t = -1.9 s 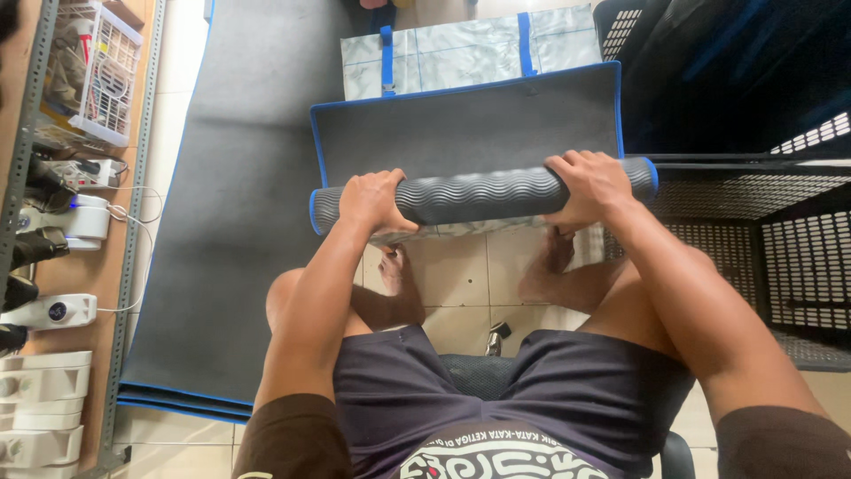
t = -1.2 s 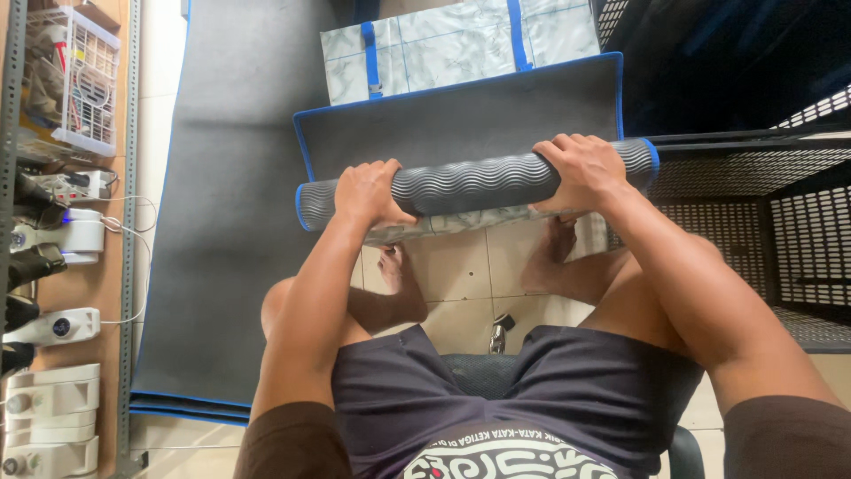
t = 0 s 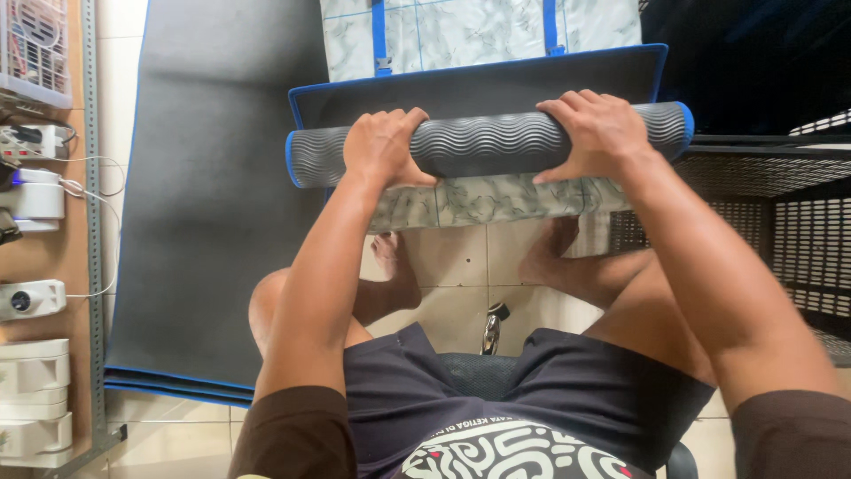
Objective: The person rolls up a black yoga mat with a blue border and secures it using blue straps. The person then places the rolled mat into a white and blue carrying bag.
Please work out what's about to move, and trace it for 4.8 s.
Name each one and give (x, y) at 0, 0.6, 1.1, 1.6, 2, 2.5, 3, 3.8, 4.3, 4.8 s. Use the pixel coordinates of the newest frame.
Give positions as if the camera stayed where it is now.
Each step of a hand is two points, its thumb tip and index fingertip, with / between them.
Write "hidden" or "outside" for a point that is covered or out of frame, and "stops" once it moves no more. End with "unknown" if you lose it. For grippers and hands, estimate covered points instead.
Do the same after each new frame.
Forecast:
black yoga mat with blue border and attached straps: (487, 137) (489, 171) (488, 185) (489, 174) (482, 173) (483, 176) (483, 178) (484, 175) stops
left hand: (438, 183)/(419, 123) (440, 213)/(429, 147) (444, 213)/(430, 160) (309, 165)/(284, 146) (310, 171)/(289, 156) (312, 186)/(288, 165) (316, 194)/(281, 166) (301, 186)/(296, 176) (304, 180)/(300, 170) (316, 175)/(313, 175)
right hand: (543, 183)/(542, 108) (536, 206)/(542, 150) (528, 223)/(541, 157) (528, 216)/(538, 152) (647, 140)/(668, 128) (677, 139)/(661, 153) (676, 146)/(666, 141) (679, 137)/(665, 146) (684, 137)/(663, 145) (677, 133)/(674, 136)

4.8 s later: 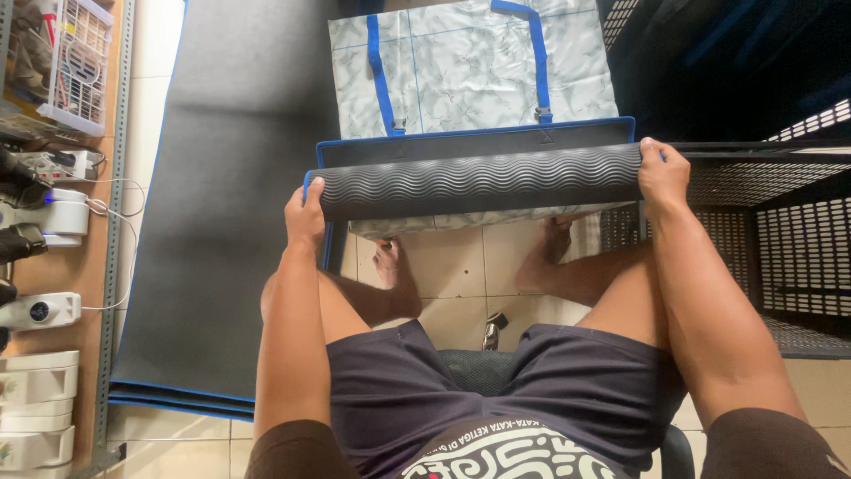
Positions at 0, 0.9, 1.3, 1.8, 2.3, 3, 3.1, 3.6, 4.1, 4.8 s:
black yoga mat with blue border and attached straps: (479, 176) (480, 177) (482, 176) (481, 175) (480, 176) (480, 171) (480, 168) (485, 171) (486, 165) (488, 149)
left hand: (323, 178)/(320, 181) (318, 179)/(319, 170) (317, 179)/(313, 168) (319, 171)/(319, 169) (315, 175)/(308, 172) (319, 166)/(311, 159) (317, 163)/(306, 157) (334, 145)/(323, 166) (486, 200)/(462, 134) (519, 176)/(491, 129)
right hand: (644, 140)/(643, 143) (640, 142)/(644, 142) (635, 144)/(638, 148) (640, 139)/(640, 152) (642, 141)/(654, 155) (637, 130)/(643, 128) (641, 124)/(644, 122) (538, 196)/(571, 138) (537, 187)/(562, 137) (534, 133)/(565, 116)

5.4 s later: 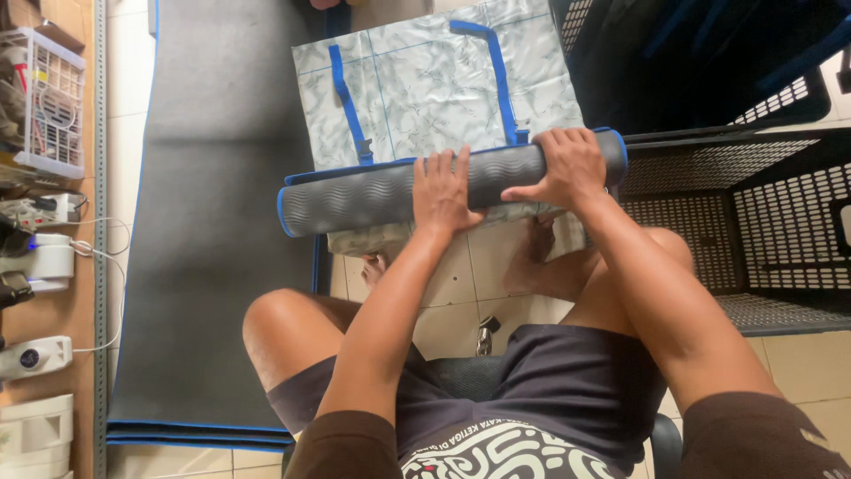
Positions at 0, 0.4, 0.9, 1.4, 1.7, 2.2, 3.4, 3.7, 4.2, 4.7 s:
black yoga mat with blue border and attached straps: (455, 185) (455, 211) (446, 206) (404, 205) (405, 210) (405, 212) (434, 252) (431, 217) (425, 196) (418, 193)
left hand: (478, 218)/(466, 146) (469, 231)/(480, 176) (462, 232)/(465, 176) (420, 228)/(420, 177) (448, 228)/(426, 183) (461, 227)/(479, 165) (453, 277)/(500, 245) (452, 242)/(483, 193) (467, 213)/(497, 157) (463, 208)/(488, 149)
right hand: (504, 196)/(537, 143) (533, 230)/(544, 179) (519, 220)/(528, 182) (490, 221)/(483, 187) (490, 216)/(487, 195) (492, 218)/(485, 199) (487, 232)/(468, 204) (476, 220)/(491, 228) (503, 215)/(508, 234) (522, 263)/(526, 275)

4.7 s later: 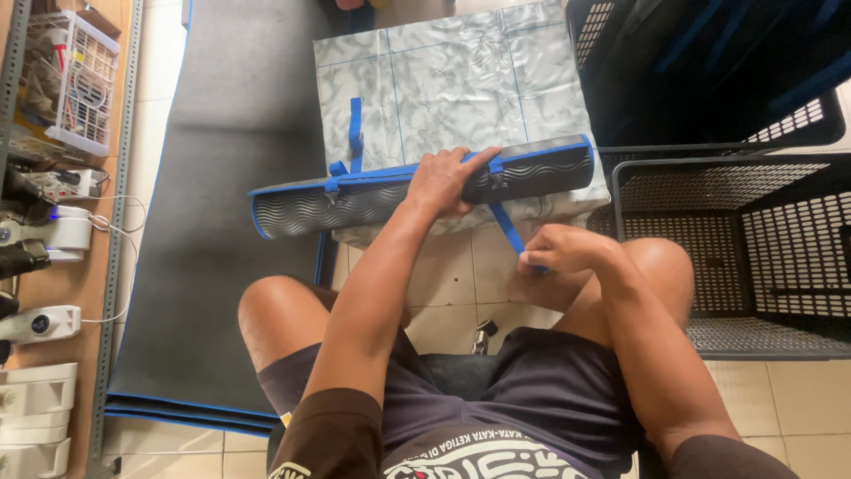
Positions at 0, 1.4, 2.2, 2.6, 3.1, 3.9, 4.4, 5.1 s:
left hand: (468, 205)/(496, 149) (492, 215)/(501, 187) (499, 211)/(499, 190) (495, 212)/(502, 199) (492, 213)/(498, 205) (495, 204)/(495, 188) (493, 203)/(493, 197) (495, 192)/(492, 190)
right hand: (521, 262)/(524, 275) (527, 198)/(518, 211) (538, 175)/(529, 188) (519, 170)/(510, 182) (504, 180)/(502, 195) (477, 196)/(488, 211) (489, 188)/(498, 183) (511, 193)/(505, 183)

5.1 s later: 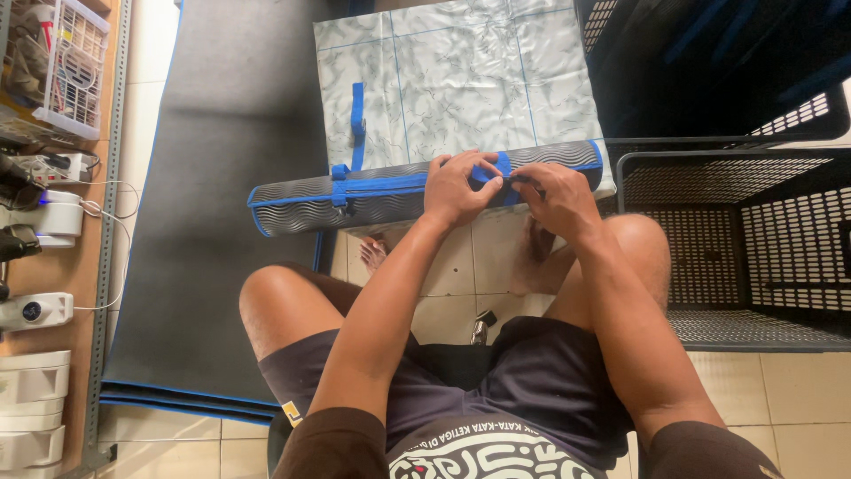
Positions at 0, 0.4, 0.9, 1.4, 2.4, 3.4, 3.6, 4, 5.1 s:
left hand: (502, 181)/(499, 178) (498, 195)/(499, 189) (504, 182)/(495, 182) (499, 180)/(489, 161) (505, 184)/(490, 166) (505, 201)/(499, 196) (505, 200)/(499, 197) (507, 208)/(504, 201) (382, 241)/(365, 169)
right hand: (518, 182)/(512, 171) (516, 184)/(511, 171) (515, 183)/(510, 168) (535, 184)/(514, 160) (522, 185)/(521, 180) (522, 184)/(523, 177) (520, 183)/(523, 176) (522, 182)/(525, 176) (462, 205)/(496, 148)

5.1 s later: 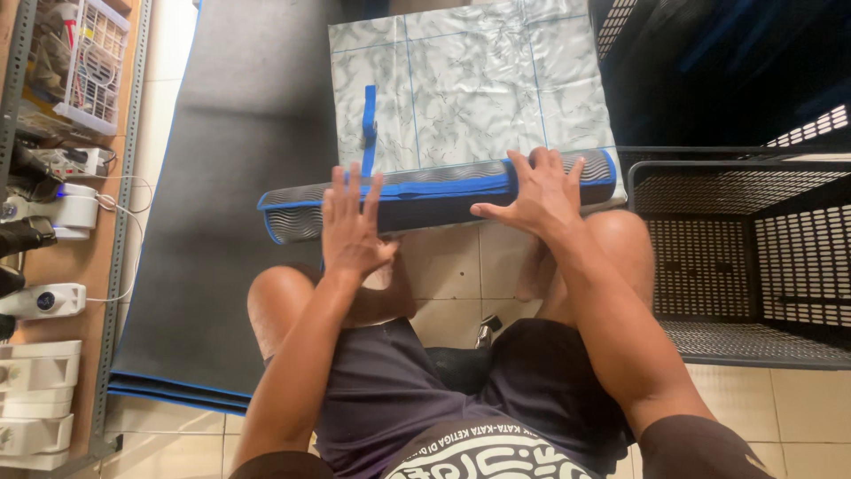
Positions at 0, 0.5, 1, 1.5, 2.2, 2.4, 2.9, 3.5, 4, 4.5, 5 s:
black yoga mat with blue border and attached straps: (439, 196) (438, 198) (478, 190) (516, 190) (519, 190) (520, 184) (519, 183) (521, 185) (530, 221) (519, 193) (511, 187)
left hand: (393, 245)/(379, 173) (356, 233)/(341, 190) (384, 228)/(387, 188) (411, 229)/(424, 162) (422, 237)/(405, 164) (414, 230)/(409, 170) (426, 229)/(413, 173) (447, 220)/(423, 161) (432, 218)/(449, 236) (440, 256)/(432, 255) (423, 245)/(423, 249)
right hand: (474, 212)/(510, 156) (408, 249)/(383, 189) (423, 230)/(391, 177) (459, 228)/(429, 182) (453, 232)/(438, 173) (452, 227)/(438, 174) (446, 226)/(429, 172) (463, 220)/(425, 189) (493, 275)/(446, 244) (468, 233)/(441, 197) (454, 228)/(416, 193)

